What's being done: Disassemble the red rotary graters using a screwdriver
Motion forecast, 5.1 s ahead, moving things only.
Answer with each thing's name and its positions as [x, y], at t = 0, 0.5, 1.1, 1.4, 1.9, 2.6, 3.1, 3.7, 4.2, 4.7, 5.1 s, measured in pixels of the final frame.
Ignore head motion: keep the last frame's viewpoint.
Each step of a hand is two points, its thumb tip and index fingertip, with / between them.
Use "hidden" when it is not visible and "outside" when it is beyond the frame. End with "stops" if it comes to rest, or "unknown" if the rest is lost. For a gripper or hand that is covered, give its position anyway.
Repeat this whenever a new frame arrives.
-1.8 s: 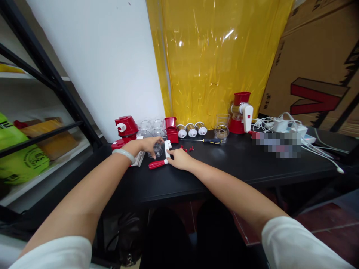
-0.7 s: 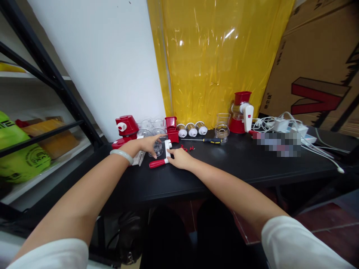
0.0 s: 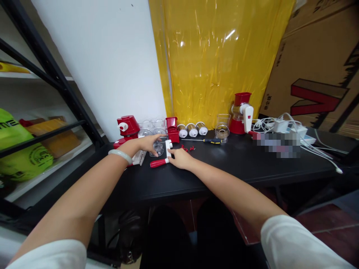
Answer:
clear plastic grater housing: [223, 129] [223, 129] [224, 117] [185, 124] [169, 128] [162, 126] [156, 124] [165, 126] [166, 127] stops
black and yellow screwdriver: [212, 141] [212, 141] [212, 141] [212, 141] [212, 141] [211, 136] [214, 131] [218, 123] [215, 123] stops
left hand: [157, 155]/[165, 135] [173, 149]/[176, 136] [187, 142]/[186, 135] [191, 143]/[187, 133] [175, 135]/[175, 131] [147, 130]/[163, 128] [148, 129]/[159, 125] [158, 128]/[165, 132] [160, 128]/[166, 133] [162, 129]/[168, 134] [164, 130]/[167, 132]
right hand: [168, 158]/[167, 152] [207, 123]/[220, 111] [217, 125]/[230, 115] [190, 136]/[189, 121] [186, 141]/[184, 121] [210, 138]/[214, 138] unknown

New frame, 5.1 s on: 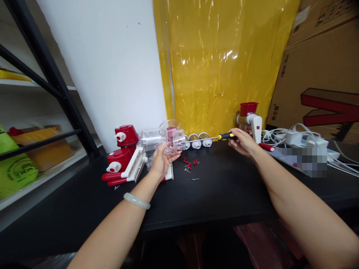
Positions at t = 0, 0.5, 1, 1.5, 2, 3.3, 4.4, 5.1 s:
black and yellow screwdriver: [224, 136] [222, 137] [224, 138] [224, 141] [224, 138] [224, 138] [224, 138] [221, 143]
right hand: [230, 130]/[231, 133] [230, 138]/[230, 133] [231, 129]/[232, 134] [232, 128]/[230, 137] [237, 127]/[231, 133] [234, 131]/[233, 133] [236, 131]/[233, 134] [229, 131]/[226, 141]

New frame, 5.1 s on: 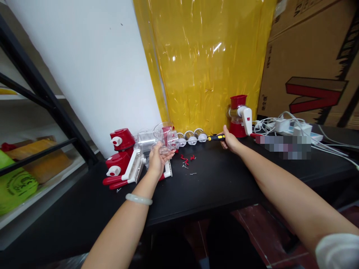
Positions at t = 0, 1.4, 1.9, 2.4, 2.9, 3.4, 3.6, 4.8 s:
right hand: [221, 126]/[219, 135] [223, 130]/[223, 129] [222, 131]/[223, 131] [220, 129]/[223, 134] [225, 129]/[228, 132] [225, 131]/[227, 134] [224, 128]/[227, 131] [222, 126]/[225, 130]

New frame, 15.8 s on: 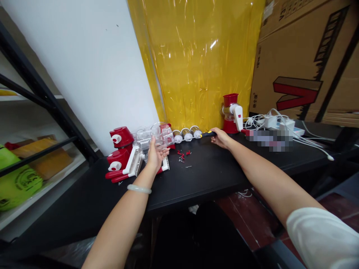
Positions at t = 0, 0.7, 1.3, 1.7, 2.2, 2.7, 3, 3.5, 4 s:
left hand: [152, 136]/[160, 142] [155, 137]/[162, 142] [156, 136]/[162, 141] [156, 137]/[162, 142] [156, 136]/[162, 142] [157, 137]/[163, 142] [157, 137]/[164, 142] [144, 139]/[159, 137] [153, 136]/[145, 132]

